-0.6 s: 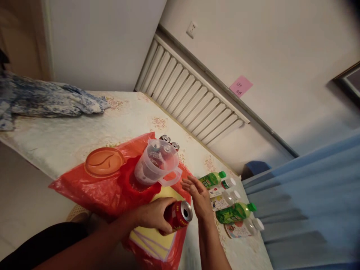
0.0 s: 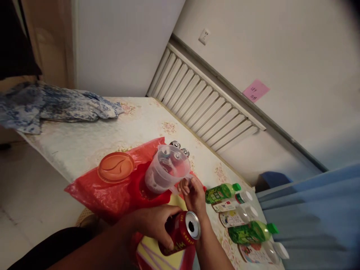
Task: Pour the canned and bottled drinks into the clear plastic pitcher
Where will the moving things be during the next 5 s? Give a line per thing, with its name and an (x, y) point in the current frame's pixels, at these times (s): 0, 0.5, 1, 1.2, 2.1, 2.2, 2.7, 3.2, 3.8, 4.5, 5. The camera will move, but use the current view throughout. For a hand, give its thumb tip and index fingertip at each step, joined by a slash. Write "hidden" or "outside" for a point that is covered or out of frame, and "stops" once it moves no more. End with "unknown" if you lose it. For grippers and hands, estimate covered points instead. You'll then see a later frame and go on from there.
red drink can: (182, 230) (180, 217) (178, 188) (177, 187) (172, 183) (172, 183) (171, 181) stops
clear plastic pitcher: (166, 170) (199, 167) (229, 201) (228, 215) (212, 210) (212, 210) (209, 204) (207, 200) stops
left hand: (170, 254)/(185, 225) (167, 239)/(186, 208) (170, 204)/(180, 181) (169, 202)/(179, 179) (166, 195)/(174, 176) (166, 195)/(174, 176) (164, 193)/(171, 174) (163, 193)/(170, 173) stops
right hand: (192, 176)/(188, 188) (238, 170)/(235, 183) (273, 194)/(276, 216) (273, 204)/(276, 228) (238, 190)/(244, 206) (237, 190)/(243, 205) (229, 181)/(236, 196) (224, 177)/(229, 191) unknown

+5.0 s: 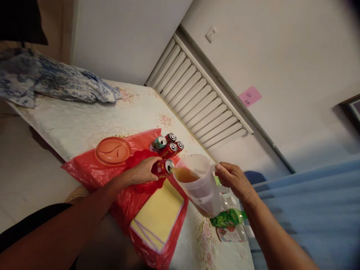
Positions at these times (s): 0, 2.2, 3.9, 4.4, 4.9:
red drink can: (164, 168) (164, 167) (141, 149) (163, 191) (183, 203)
clear plastic pitcher: (199, 184) (191, 184) (166, 158) stops
left hand: (156, 177)/(164, 161) (156, 177)/(164, 162) (144, 159)/(136, 144) (160, 201)/(161, 180) (176, 212)/(182, 193)
right hand: (215, 165)/(217, 177) (215, 173)/(217, 187) (189, 168)/(181, 178) (193, 170)/(182, 170) (184, 220)/(188, 202)

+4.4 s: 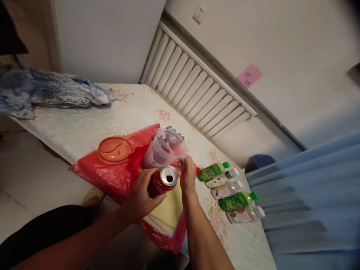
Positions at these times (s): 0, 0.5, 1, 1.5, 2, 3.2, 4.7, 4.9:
red drink can: (164, 181) (199, 189) (216, 194) (218, 182) (216, 179) (216, 176) stops
left hand: (162, 191)/(161, 171) (181, 200)/(185, 182) (190, 208)/(195, 186) (189, 206)/(193, 192) (189, 204)/(193, 193) (185, 203)/(190, 194) (182, 198)/(187, 193) (180, 199)/(185, 193)
right hand: (192, 158)/(182, 160) (187, 206)/(191, 189) (194, 205)/(198, 195) (206, 186)/(210, 185) (202, 186)/(207, 182) (200, 186)/(205, 181) (194, 165)/(197, 160) (182, 146)/(188, 135)

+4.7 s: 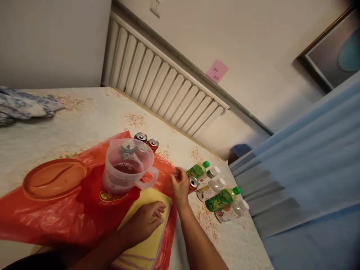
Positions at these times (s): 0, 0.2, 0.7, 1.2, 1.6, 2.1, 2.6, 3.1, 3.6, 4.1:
red drink can: (152, 146) (152, 146) (156, 148) (174, 172) (172, 196) (164, 205) (164, 208) (164, 211) (162, 212) (161, 212)
left hand: (160, 219)/(166, 211) (156, 222)/(163, 212) (155, 223)/(161, 213) (157, 215)/(159, 196) (159, 215)/(158, 190) (161, 221)/(164, 202) (162, 222)/(166, 204) (161, 223)/(167, 204) unknown
right hand: (171, 174)/(174, 168) (156, 154)/(162, 141) (154, 153)/(156, 142) (177, 178)/(178, 160) (175, 203)/(179, 180) (163, 216)/(175, 186) (163, 216)/(174, 190) (163, 217)/(174, 192) (161, 223)/(171, 194) (174, 211)/(176, 193)

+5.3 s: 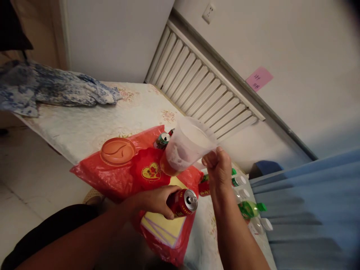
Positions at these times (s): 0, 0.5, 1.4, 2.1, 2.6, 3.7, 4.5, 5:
clear plastic pitcher: (184, 146) (224, 164) (210, 193) (207, 187) (206, 182) (204, 180) stops
red drink can: (183, 202) (177, 179) (172, 167) (171, 166) stops
left hand: (172, 222)/(187, 195) (170, 195)/(179, 173) (168, 179)/(172, 161) (167, 176)/(170, 161) (165, 175)/(168, 160) stops
right hand: (218, 147)/(219, 161) (262, 160)/(267, 180) (236, 178)/(238, 189) (227, 169)/(233, 181) (223, 163)/(229, 174) (217, 159)/(224, 169) (217, 158)/(226, 169) (218, 158)/(227, 169)

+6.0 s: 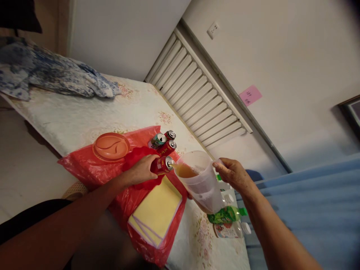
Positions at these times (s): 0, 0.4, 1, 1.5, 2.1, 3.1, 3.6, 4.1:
clear plastic pitcher: (200, 181) (200, 181) (199, 181) (199, 181) (194, 181) (167, 153) (163, 155) (163, 155)
red drink can: (163, 165) (163, 165) (163, 165) (163, 165) (163, 165) (141, 140) (135, 145) (158, 188)
left hand: (156, 174)/(161, 161) (156, 174)/(161, 161) (155, 174)/(161, 162) (155, 175)/(161, 162) (156, 174)/(161, 162) (146, 149)/(138, 134) (141, 154)/(129, 139) (164, 203)/(155, 182)
right hand: (212, 162)/(219, 173) (212, 162)/(219, 173) (211, 162)/(219, 173) (211, 162)/(218, 173) (210, 166)/(216, 178) (192, 157)/(192, 167) (193, 172)/(190, 169) (185, 239)/(183, 234)

